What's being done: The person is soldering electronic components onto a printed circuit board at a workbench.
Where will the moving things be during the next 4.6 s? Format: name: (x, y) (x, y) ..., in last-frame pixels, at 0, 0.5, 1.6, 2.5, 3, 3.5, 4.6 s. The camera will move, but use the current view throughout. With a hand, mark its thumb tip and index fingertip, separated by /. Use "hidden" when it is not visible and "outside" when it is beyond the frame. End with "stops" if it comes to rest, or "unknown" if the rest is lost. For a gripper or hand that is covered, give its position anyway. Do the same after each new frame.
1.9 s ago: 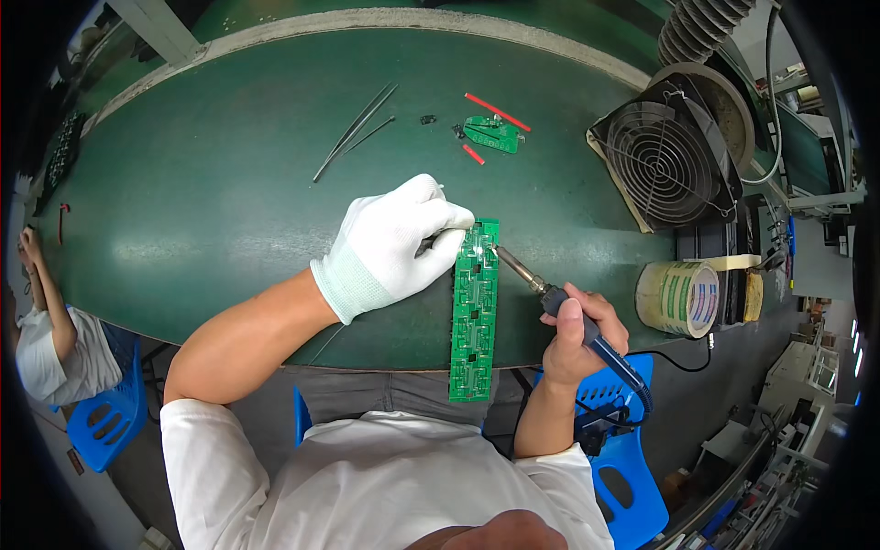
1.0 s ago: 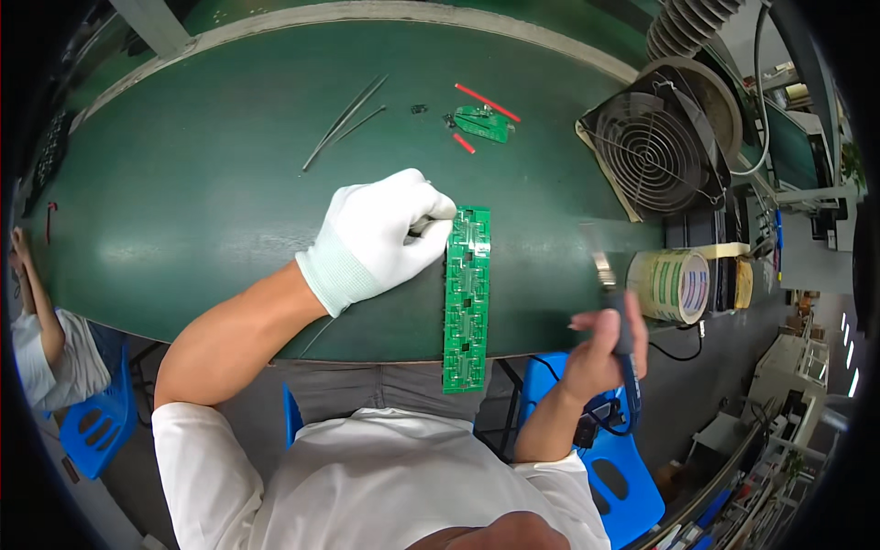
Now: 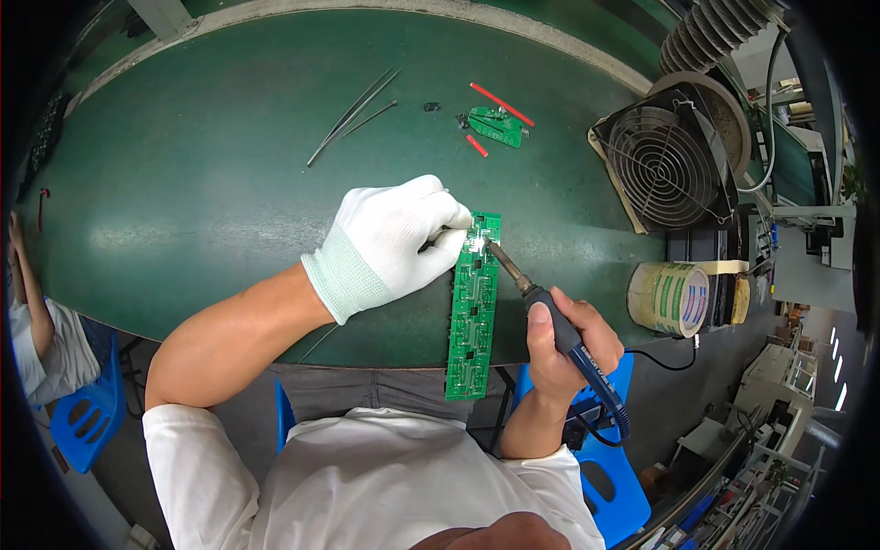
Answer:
blue-handled soldering iron: (553, 313) (573, 311) (600, 299) (615, 297) (624, 298) stops
long green circuit board: (473, 308) (474, 308) (469, 306) (466, 306) (479, 264) (481, 266) (190, 120)
thin solder wire: (320, 341) (322, 339) (318, 332) (314, 344) (310, 327) (311, 327) (169, 298)
left hand: (445, 235)/(449, 229) (447, 234)/(446, 230) (427, 212)/(456, 190) (432, 272)/(482, 252) (427, 269)/(445, 220) (419, 272)/(442, 230) (168, 187)/(149, 168)
right hand: (537, 303)/(557, 293) (560, 309)/(576, 296) (605, 293)/(606, 270) (623, 296)/(623, 271) (636, 306)/(633, 279) stops

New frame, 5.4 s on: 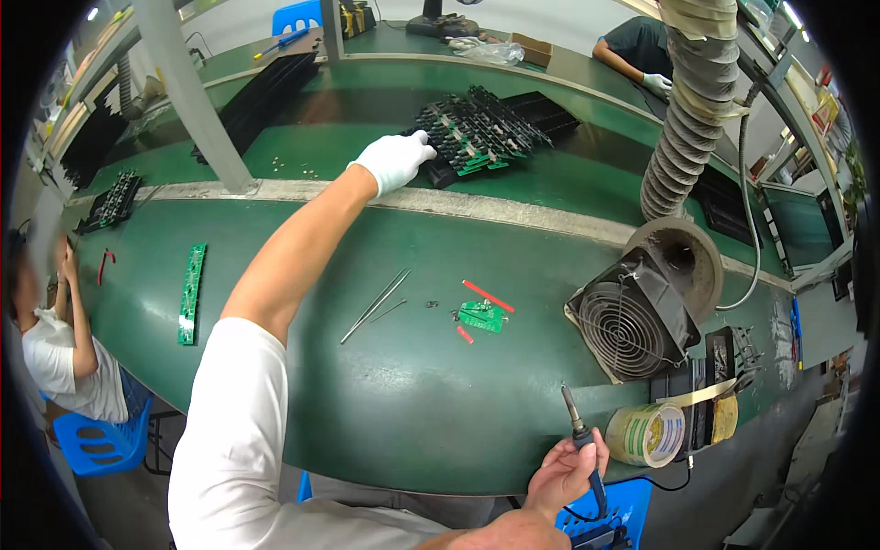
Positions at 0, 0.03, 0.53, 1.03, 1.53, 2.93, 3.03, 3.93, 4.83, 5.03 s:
blue-handled soldering iron: (584, 443) (585, 438) (581, 442) (741, 451) (750, 407) stops
stack of green circuit boards: (477, 132) (477, 132) (477, 132) (477, 132) (477, 132) (455, 130) (450, 129) (470, 237) (447, 247) (447, 247)
thin solder wire: hidden hidden hidden (294, 287) (305, 304) (382, 283) (382, 285) (342, 272) (241, 415) hidden
black plastic tray: (506, 132) (508, 130) (513, 137) (504, 139) (494, 132) (464, 140) stops
left hand: (416, 162)/(427, 152) (417, 161)/(427, 153) (422, 168)/(429, 163) (408, 165)/(414, 159) (410, 163)/(411, 159) (440, 134)/(427, 139) (441, 131)/(426, 135) (409, 172)/(388, 193) (343, 202)/(340, 188) (281, 290)/(280, 255)
right hand: (594, 448)/(597, 430) (593, 448)/(596, 430) (584, 452)/(592, 434) (738, 443)/(743, 440) (716, 434)/(721, 413) (464, 108)/(465, 125) (462, 109)/(461, 124) (474, 220)/(509, 214) (488, 233)/(512, 233) (489, 239)/(515, 229)

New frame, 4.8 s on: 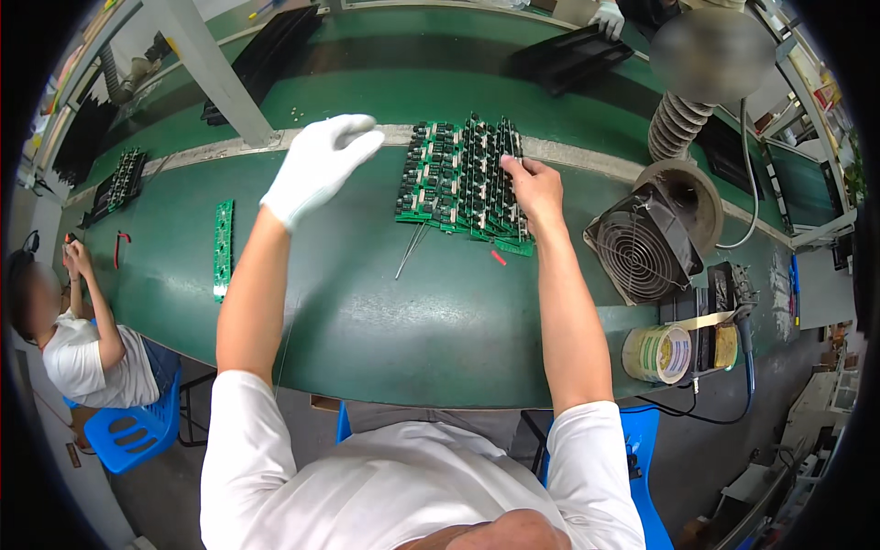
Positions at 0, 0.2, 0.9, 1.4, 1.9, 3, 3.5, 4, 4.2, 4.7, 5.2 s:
blue-handled soldering iron: (745, 330) (745, 330) (745, 330) (753, 336) (664, 393) (586, 313) (578, 327) (580, 325) (581, 324) (579, 321) (577, 317)
long green circuit board: hidden hidden (495, 321) (490, 319) (487, 321) (483, 294) stops
left hand: (376, 140)/(366, 129) (325, 224)/(319, 194) (433, 320)/(443, 297) (436, 321)/(444, 305) (433, 321)/(441, 304) (412, 293)/(420, 267) stops
right hand: (504, 168)/(523, 169) (506, 172)/(528, 164) (715, 392)/(728, 370) (762, 366)/(753, 357) (661, 405)/(680, 393) (544, 318)/(587, 306) (536, 327)/(576, 328) (537, 326)/(577, 330) (537, 326)/(576, 330) (538, 324)/(577, 323) (538, 321)/(575, 318)

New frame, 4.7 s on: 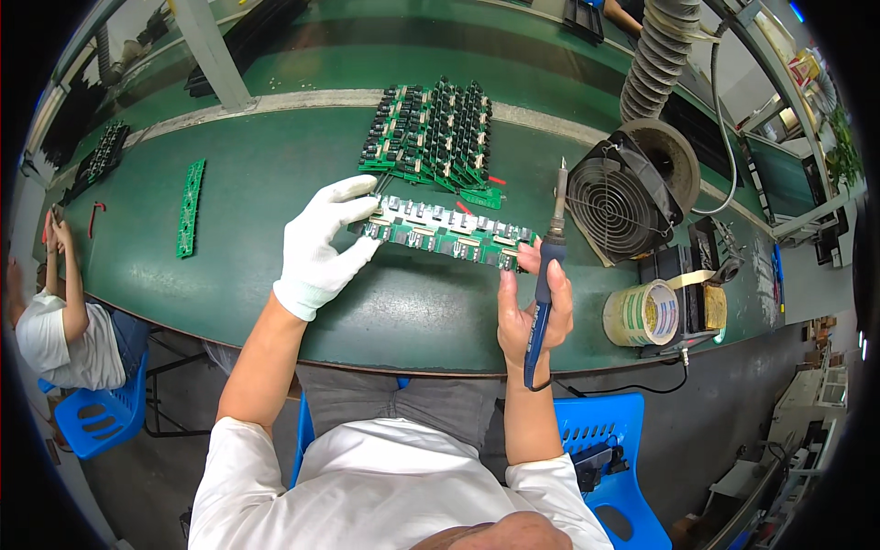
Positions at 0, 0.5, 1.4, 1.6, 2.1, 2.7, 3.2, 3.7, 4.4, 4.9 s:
blue-handled soldering iron: (551, 257) (550, 255) (556, 258) (556, 258) (554, 256) (434, 222) (199, 253) (171, 263) (175, 260) (165, 257)
long green circuit board: (445, 232) (448, 234) (454, 232) (454, 233) (449, 232) (382, 222) (243, 223) (218, 236) stops
thin solder wire: hidden hidden hidden hidden hidden hidden (186, 399) (165, 405) (162, 406) (169, 412)
left hand: (372, 241)/(375, 204) (373, 242)/(374, 205) (374, 241)/(370, 190) (372, 240)/(367, 186) (368, 235)/(370, 185) (274, 259)/(260, 223) (195, 312)/(183, 290) (173, 323)/(170, 306) (168, 323)/(161, 308) (176, 328)/(165, 315)
right hand: (507, 272)/(548, 258) (507, 271)/(547, 255) (514, 275)/(554, 259) (514, 275)/(553, 260) (507, 274)/(549, 257) (396, 252)/(409, 224) (212, 277)/(177, 256) (182, 310)/(152, 256) (181, 308)/(158, 248) (165, 304)/(149, 242)

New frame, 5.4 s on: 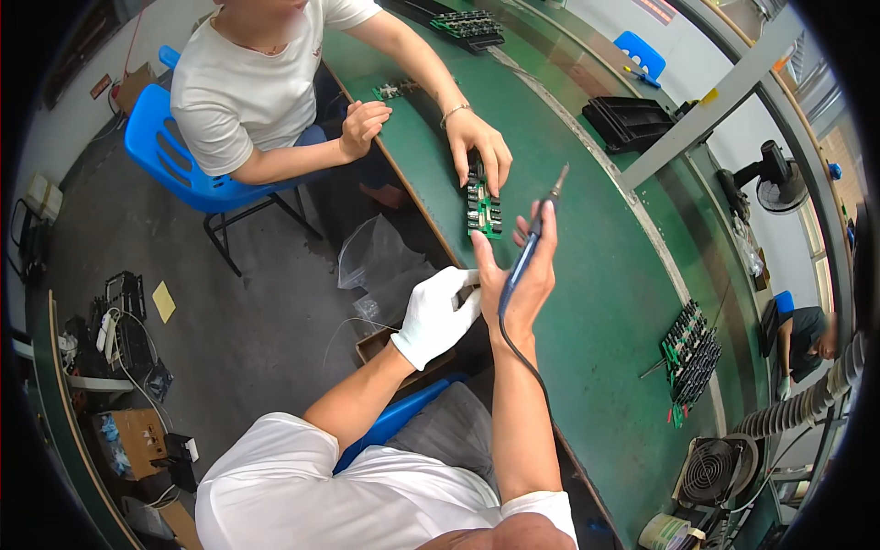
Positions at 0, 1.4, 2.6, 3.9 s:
blue-handled soldering iron: (536, 227) (657, 458) (620, 490) (603, 496)
long green circuit board: (399, 89) (399, 89) (537, 379) (546, 428)
long green circuit board: (483, 195) (368, 58) (368, 58) hidden
thin solder wire: (355, 320) (414, 204) hidden hidden
left hand: (479, 295)/(483, 277) (421, 123)/(418, 119) (548, 438)/(555, 420) (607, 375)/(602, 363)
right hand: (486, 242)/(555, 207) (661, 463)/(667, 450) (581, 474)/(628, 490) (574, 486)/(614, 497)

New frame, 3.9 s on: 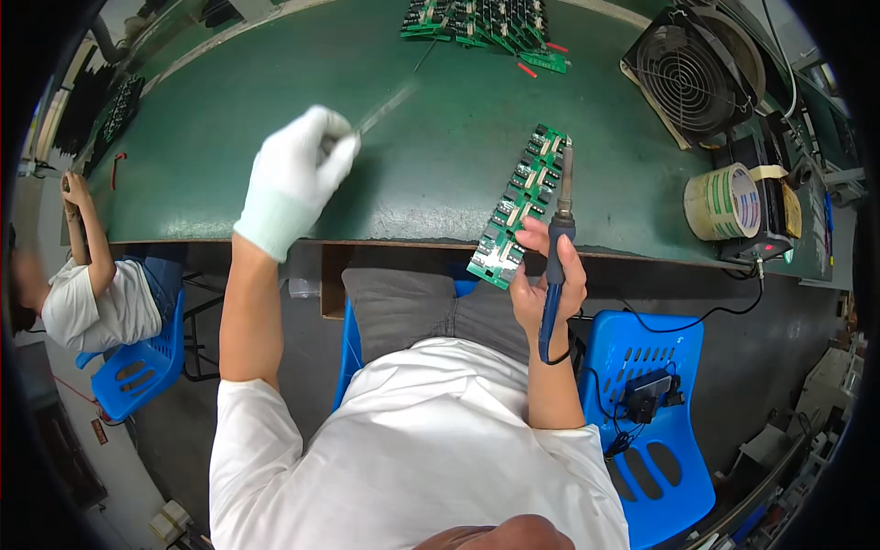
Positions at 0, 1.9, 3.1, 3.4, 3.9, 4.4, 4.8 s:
blue-handled soldering iron: (560, 241) hidden (567, 138) (565, 141) (565, 132) (569, 122) (632, 155)
long green circuit board: (521, 206) hidden (525, 186) (527, 196) (527, 189) (529, 196) (529, 196)
metal tweezers: (378, 113) (474, 247) (481, 135) (488, 142) (430, 124) (430, 124) hidden
thin solder wire: hidden (282, 261) (345, 202) hidden hidden hidden hidden
left hand: (350, 141)/(340, 139) (429, 253)/(450, 239) (456, 141)/(471, 137) (467, 148)/(480, 134) (468, 121)/(476, 73) (492, 96)/(511, 73) (476, 142)/(486, 128)

